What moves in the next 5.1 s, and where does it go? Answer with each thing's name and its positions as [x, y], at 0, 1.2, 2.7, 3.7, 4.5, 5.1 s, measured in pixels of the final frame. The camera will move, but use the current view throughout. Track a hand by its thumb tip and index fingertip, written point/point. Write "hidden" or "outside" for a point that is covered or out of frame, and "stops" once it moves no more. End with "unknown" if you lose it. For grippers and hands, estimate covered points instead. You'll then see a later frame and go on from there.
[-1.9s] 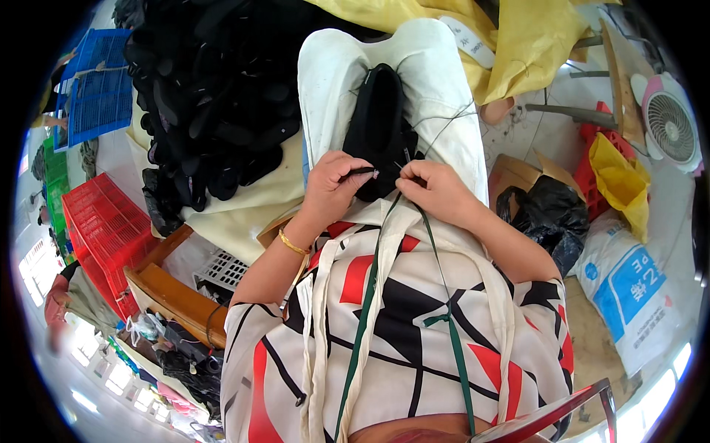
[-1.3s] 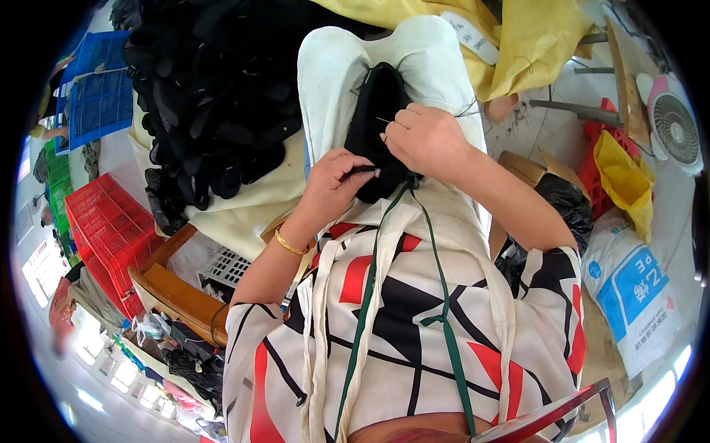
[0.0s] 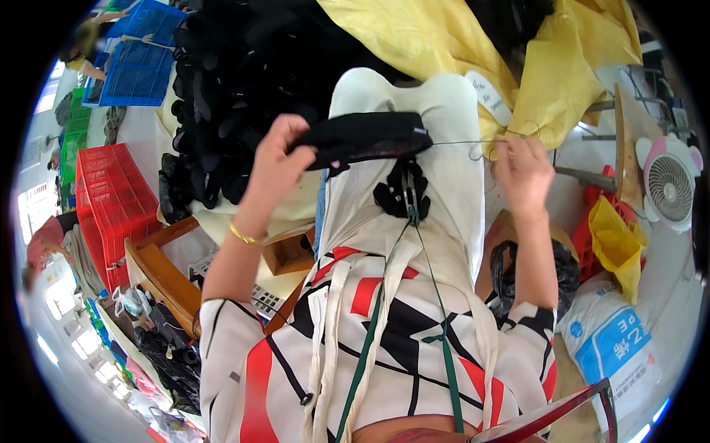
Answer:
black cloth shoe: [361, 138] [375, 155] [376, 163] [377, 162] [369, 166] [369, 166]
small black fabric bow: [300, 144] [369, 137] [359, 143] [351, 126] [355, 142] [353, 140]
sewing needle with black thread: [499, 141] [378, 118] [409, 147] [407, 143] [365, 141] [361, 139]
left hand: [314, 154]/[311, 137] [361, 146]/[358, 136] [354, 128]/[352, 138] [360, 128]/[348, 131] [352, 131]/[348, 137] [352, 128]/[347, 136]
right hand: [501, 144]/[505, 144] [380, 144]/[378, 132] [430, 131]/[435, 159] [415, 152]/[413, 151] [375, 150]/[375, 147] [373, 154]/[375, 147]

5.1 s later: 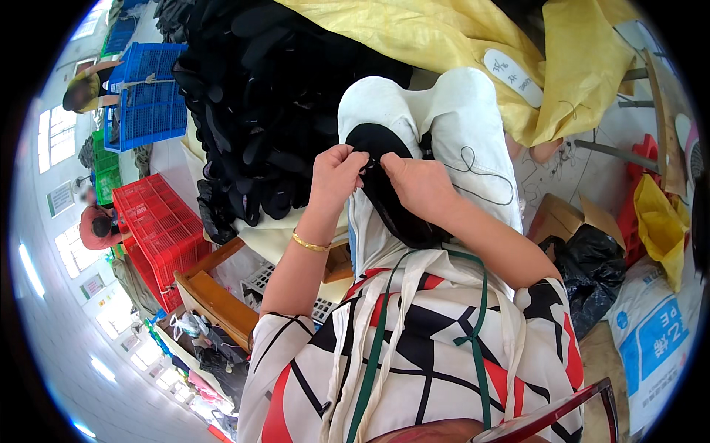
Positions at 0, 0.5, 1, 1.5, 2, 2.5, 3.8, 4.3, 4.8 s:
black cloth shoe: [390, 190] [389, 191] [393, 192] [398, 189] [399, 184] [401, 183] [373, 185] [410, 225] [414, 224]
sewing needle with black thread: [378, 162] [377, 162] [377, 156] [370, 149] [512, 116] [670, 198] [385, 145] [468, 198] [458, 195]
left hand: [366, 154]/[362, 163] [364, 153]/[362, 163] [364, 152]/[365, 158] [376, 152]/[374, 160] [376, 146]/[374, 157] [376, 149]/[368, 158] [368, 146]/[366, 132] [412, 193]/[419, 174] [435, 198]/[425, 202]
right hand: [393, 175]/[394, 168] [393, 176]/[392, 170] [387, 165]/[387, 154] [374, 139]/[377, 138] [531, 98]/[532, 117] [686, 191]/[686, 188] [401, 140]/[401, 161] [468, 190]/[465, 184] [528, 205]/[531, 193]

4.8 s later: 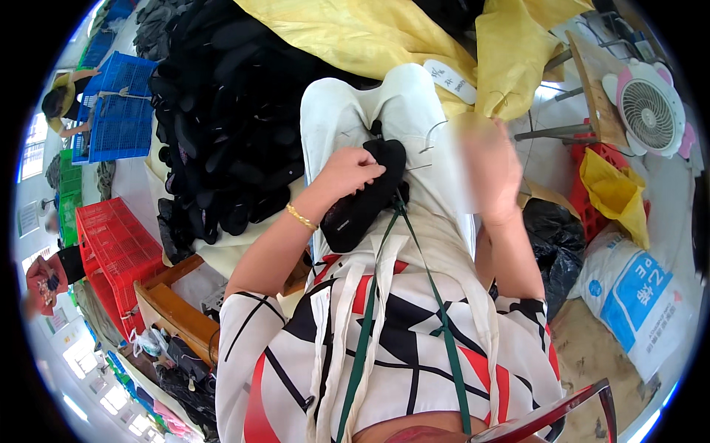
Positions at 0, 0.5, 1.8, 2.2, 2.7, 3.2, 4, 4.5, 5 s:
sewing needle with black thread: [401, 151] [395, 158] [589, 161] [581, 156] [638, 211] [409, 159] [374, 155] [398, 135] [604, 148]
left hand: [383, 169]/[374, 176] [372, 158]/[369, 164] [370, 162]/[366, 164] [374, 161]/[365, 160] [374, 161]/[365, 156] [375, 160]/[372, 169] [367, 164]/[366, 169] [372, 163]/[370, 165] [370, 167]/[370, 163]
right hand: [463, 151]/[463, 138] [411, 161]/[411, 155] [603, 156]/[599, 161] [595, 158]/[591, 163] [635, 202]/[631, 202] [413, 165]/[417, 158] [389, 159]/[387, 155] [412, 131]/[409, 134] [622, 155]/[618, 156]

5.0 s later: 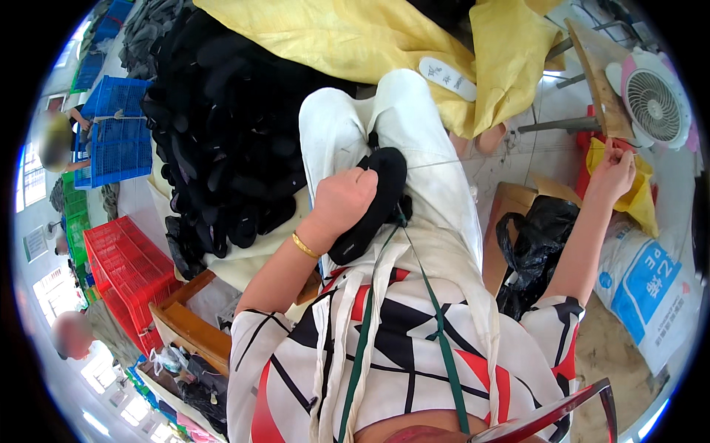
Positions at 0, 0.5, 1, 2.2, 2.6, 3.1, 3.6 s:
sewing needle with black thread: [610, 144] [641, 159] [547, 125] hidden hidden hidden hidden
thread snips on green ribbon: [401, 214] [401, 214] [401, 214] [395, 177] [390, 172] [384, 179] [411, 188]
left hand: [369, 185]/[369, 180] [376, 173]/[370, 175] [373, 164]/[370, 164] [371, 162]/[372, 164] [371, 163]/[372, 164] [377, 162]/[375, 164] [383, 176]/[374, 168]
right hand: [629, 151]/[625, 152] [662, 161]/[657, 165] [550, 134]/[552, 123] [398, 184]/[406, 173] [391, 177]/[398, 169] [392, 187]/[396, 174] [416, 180]/[419, 177]

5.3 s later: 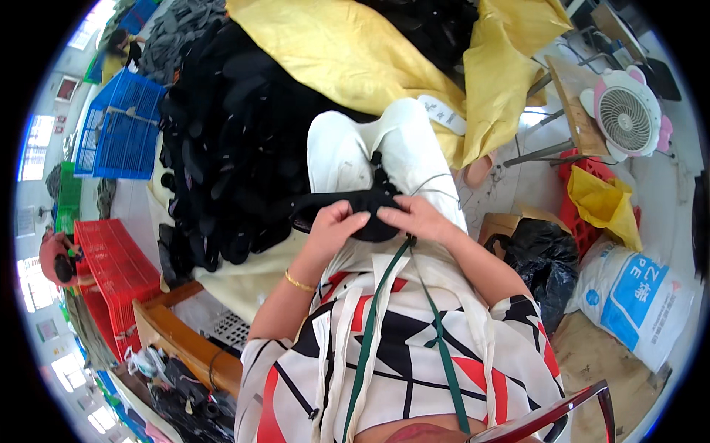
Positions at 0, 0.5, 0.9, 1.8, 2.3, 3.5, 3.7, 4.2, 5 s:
sewing needle with black thread: hidden hidden hidden hidden hidden [403, 122] [367, 151] [375, 150] [384, 159]
small black fabric bow: hidden hidden hidden [368, 160] [356, 166] [356, 147] [360, 148] [366, 156] [359, 174]
left hand: [363, 217]/[362, 219] [331, 176]/[322, 167] [336, 168]/[325, 167] [362, 164]/[359, 161] [352, 171]/[345, 169] [353, 147]/[356, 150] [353, 146]/[357, 149] [364, 161]/[366, 158] [358, 181]/[360, 166]
right hand: [382, 209]/[388, 219] [431, 47]/[418, 64] [389, 167]/[396, 165] [389, 151]/[377, 162] [376, 173]/[377, 162] [398, 122]/[402, 127] [373, 146]/[378, 149] [373, 150]/[374, 152] [394, 157]/[383, 148]

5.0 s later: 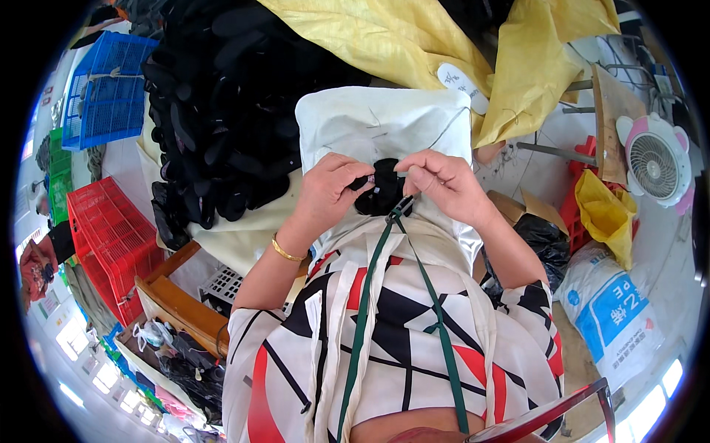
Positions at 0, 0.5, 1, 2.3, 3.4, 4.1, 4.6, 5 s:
sewing needle with black thread: [399, 174] [391, 194] [389, 197] [384, 187] [637, 193] [402, 147] [424, 133] [433, 135]
small black fabric bow: [368, 179] [378, 197] [376, 199] [375, 191] [325, 169] [394, 153] [417, 132] [426, 131]
black cloth shoe: hidden hidden hidden hidden hidden hidden [248, 91] [264, 81]
left hand: [367, 186]/[371, 172] [377, 203]/[380, 189] [374, 206]/[381, 192] [387, 214]/[385, 205] [325, 174]/[323, 170] [335, 156]/[338, 150] [230, 77]/[233, 81] [272, 102]/[266, 97]
right hand: [411, 174]/[399, 158] [403, 194]/[406, 195] [406, 200]/[398, 196] [390, 203]/[381, 183] [639, 185]/[636, 191] [406, 154]/[403, 149] [428, 132]/[425, 134] [436, 133]/[432, 135]

